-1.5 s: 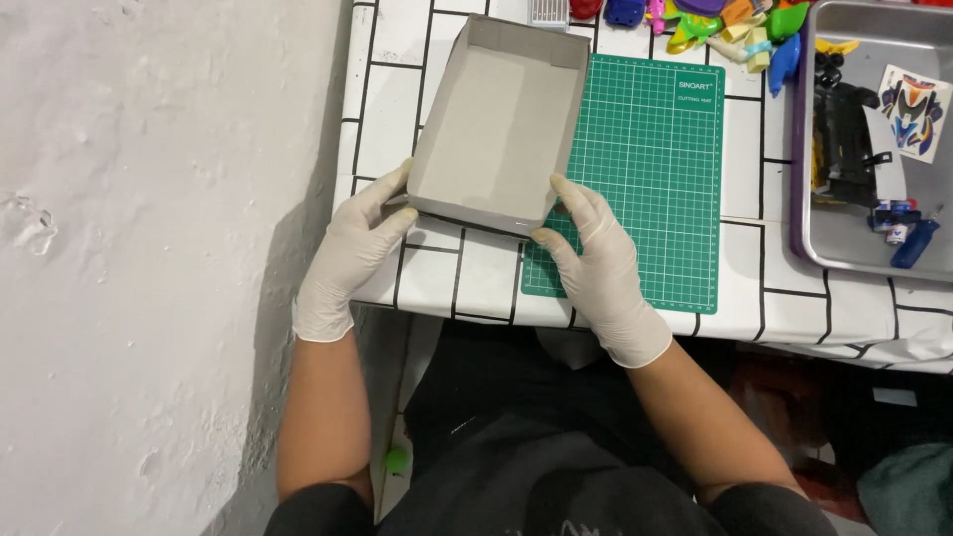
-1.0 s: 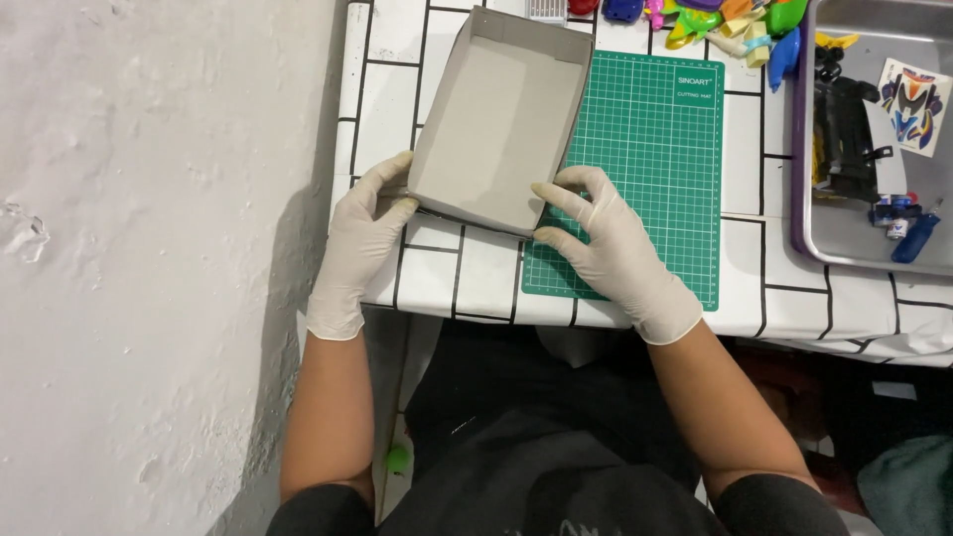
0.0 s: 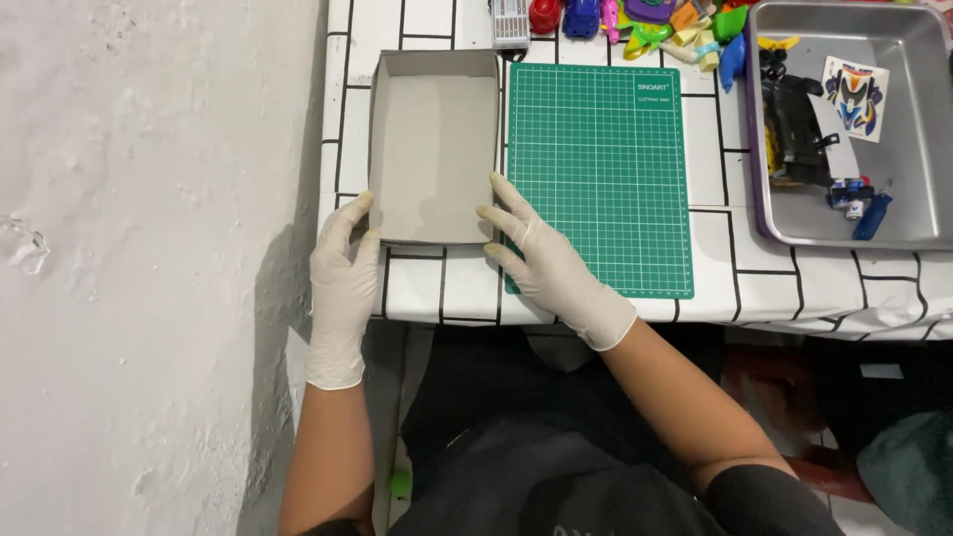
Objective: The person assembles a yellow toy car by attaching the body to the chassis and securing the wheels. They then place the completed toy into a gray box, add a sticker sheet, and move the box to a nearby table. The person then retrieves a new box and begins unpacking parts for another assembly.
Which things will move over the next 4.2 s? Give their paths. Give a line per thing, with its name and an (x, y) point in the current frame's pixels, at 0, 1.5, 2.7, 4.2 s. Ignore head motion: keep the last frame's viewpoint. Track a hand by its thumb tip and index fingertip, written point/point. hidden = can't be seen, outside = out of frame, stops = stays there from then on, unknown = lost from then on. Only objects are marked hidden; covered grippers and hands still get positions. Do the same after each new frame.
gray cardboard box: (435, 146) (414, 144) stops
black toy car chassis: (794, 128) (794, 128) (794, 128) (883, 34)
left hand: (374, 233)/(368, 197) (552, 265)/(561, 234) (578, 241)/(585, 204) (618, 130)/(621, 102)
right hand: (486, 249)/(477, 208) (649, 209)/(655, 182) (661, 214)/(666, 181) (940, 54)/outside

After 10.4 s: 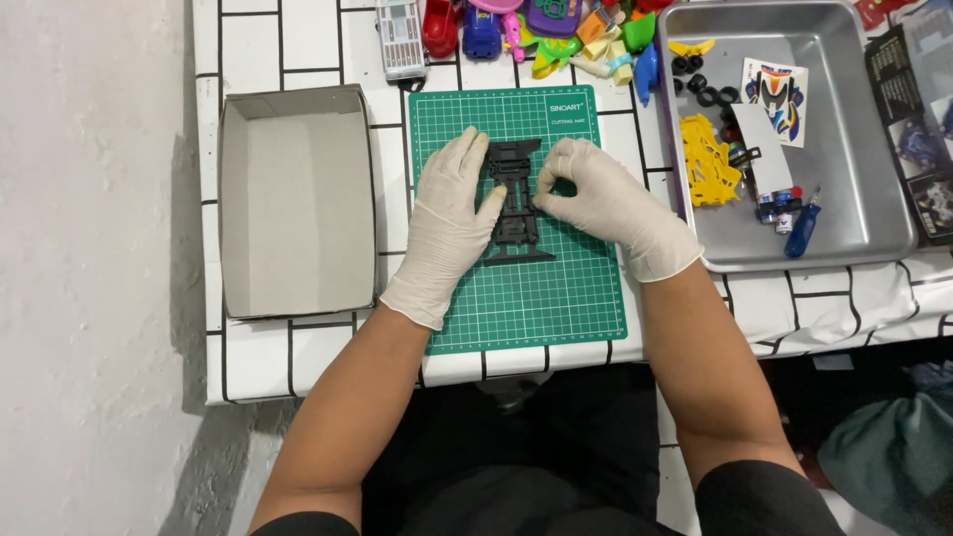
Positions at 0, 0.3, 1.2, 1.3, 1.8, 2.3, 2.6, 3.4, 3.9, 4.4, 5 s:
yellow toy car body: (709, 161) (709, 161) (709, 161) (709, 161) (709, 161) (709, 161) (709, 161) (709, 161) (707, 164) (714, 170) (661, 153)
left hand: (503, 185)/(485, 134) (506, 188)/(486, 135) (489, 188)/(473, 138) (489, 188)/(473, 138) (486, 190)/(454, 122) (484, 189)/(457, 124) (483, 189)/(458, 124) (514, 179)/(498, 125) (693, 241)/(701, 207) (692, 241)/(700, 202) (642, 176)/(636, 142)
right hand: (540, 203)/(543, 202) (540, 201)/(542, 202) (526, 204)/(531, 203) (525, 204)/(530, 204) (523, 206)/(529, 204) (523, 207)/(527, 206) (522, 207)/(528, 205) (558, 201)/(553, 189) (718, 218)/(719, 203) (741, 206)/(739, 200) (663, 237)/(675, 220)

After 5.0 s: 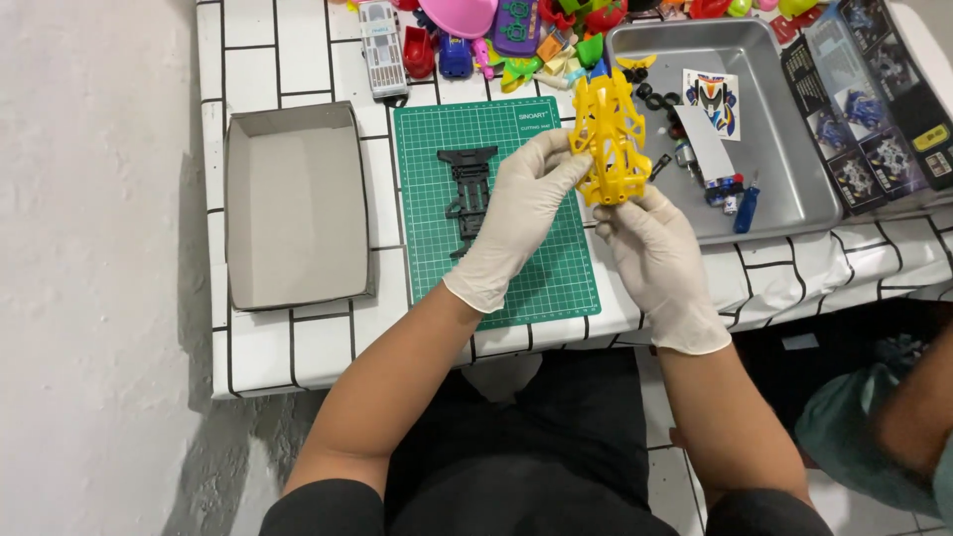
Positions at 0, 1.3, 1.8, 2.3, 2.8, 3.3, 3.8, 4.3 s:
yellow toy car body: (609, 137) (533, 184) stops
left hand: (593, 155)/(588, 129) (498, 196)/(496, 154) (501, 202)/(495, 163) stops
right hand: (616, 206)/(625, 191) (544, 226)/(551, 187) (540, 229)/(550, 191) (545, 228)/(548, 194) stops

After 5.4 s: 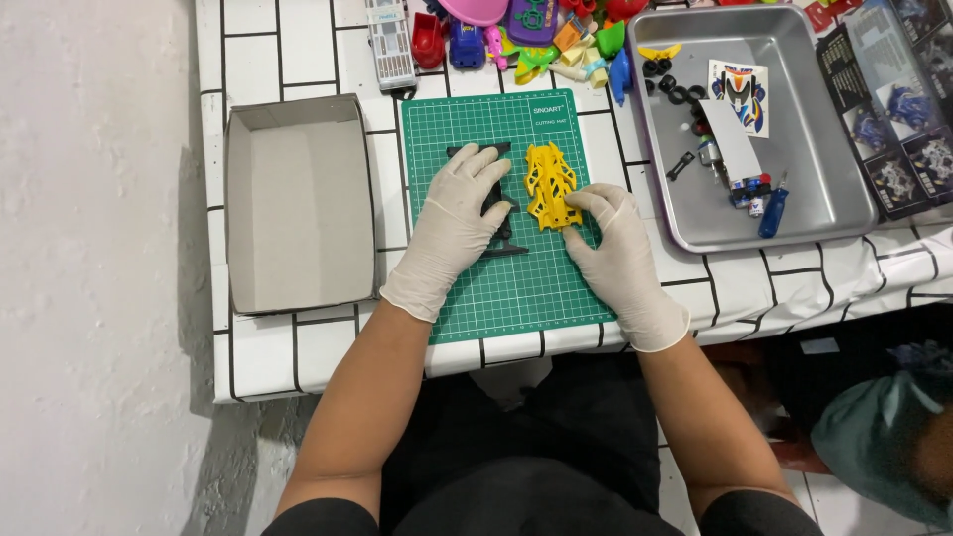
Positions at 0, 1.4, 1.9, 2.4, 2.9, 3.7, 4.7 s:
black rubber tire: (697, 94) (697, 94) (697, 94) (697, 94) (697, 94) (729, 85) (543, 132)
small black wheel hub: (664, 65) (664, 65) (664, 65) (664, 65) (661, 63) (656, 58) (532, 132)
left hand: (510, 205)/(508, 165) (520, 175)/(515, 142) (552, 160)/(558, 138) (647, 101)/(639, 86) (645, 84)/(645, 72) (660, 66)/(663, 49) (532, 137)/(532, 103)
right hand: (568, 233)/(566, 203) (677, 165)/(672, 148) (710, 137)/(701, 125) (696, 130)/(709, 116) (694, 133)/(705, 124) (727, 95)/(731, 74) (543, 142)/(549, 111)

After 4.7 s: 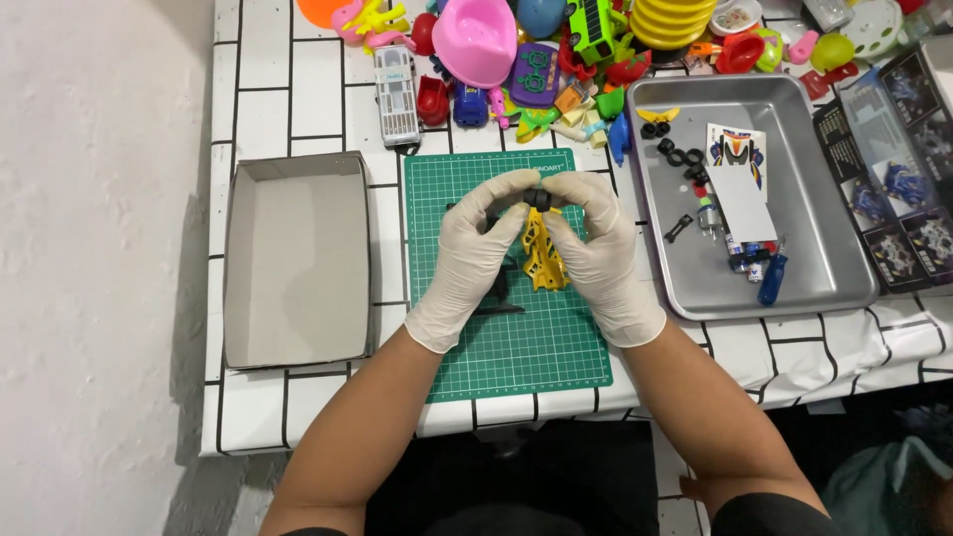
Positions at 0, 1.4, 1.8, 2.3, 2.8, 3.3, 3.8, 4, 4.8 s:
black rubber tire: (542, 198) (546, 205) (546, 205) (546, 206) (544, 205) (530, 198) (548, 176) (544, 179) (539, 177)
small black wheel hub: (532, 197) (543, 203) (544, 205) (544, 206) (542, 205) (529, 199) (548, 176) (544, 179) (538, 177)
left hand: (531, 203)/(532, 170) (542, 215)/(537, 183) (545, 217)/(541, 189) (545, 213)/(541, 189) (541, 208)/(541, 185) (529, 198)/(525, 174) (502, 184)/(497, 163) (492, 182)/(491, 165) (491, 184)/(493, 167)
right hand: (542, 208)/(548, 179) (545, 214)/(552, 184) (547, 213)/(555, 190) (549, 214)/(558, 198) (548, 210)/(557, 203) (529, 211)/(543, 183) (552, 184)/(556, 167) (549, 185)/(549, 169) (545, 183)/(542, 169)

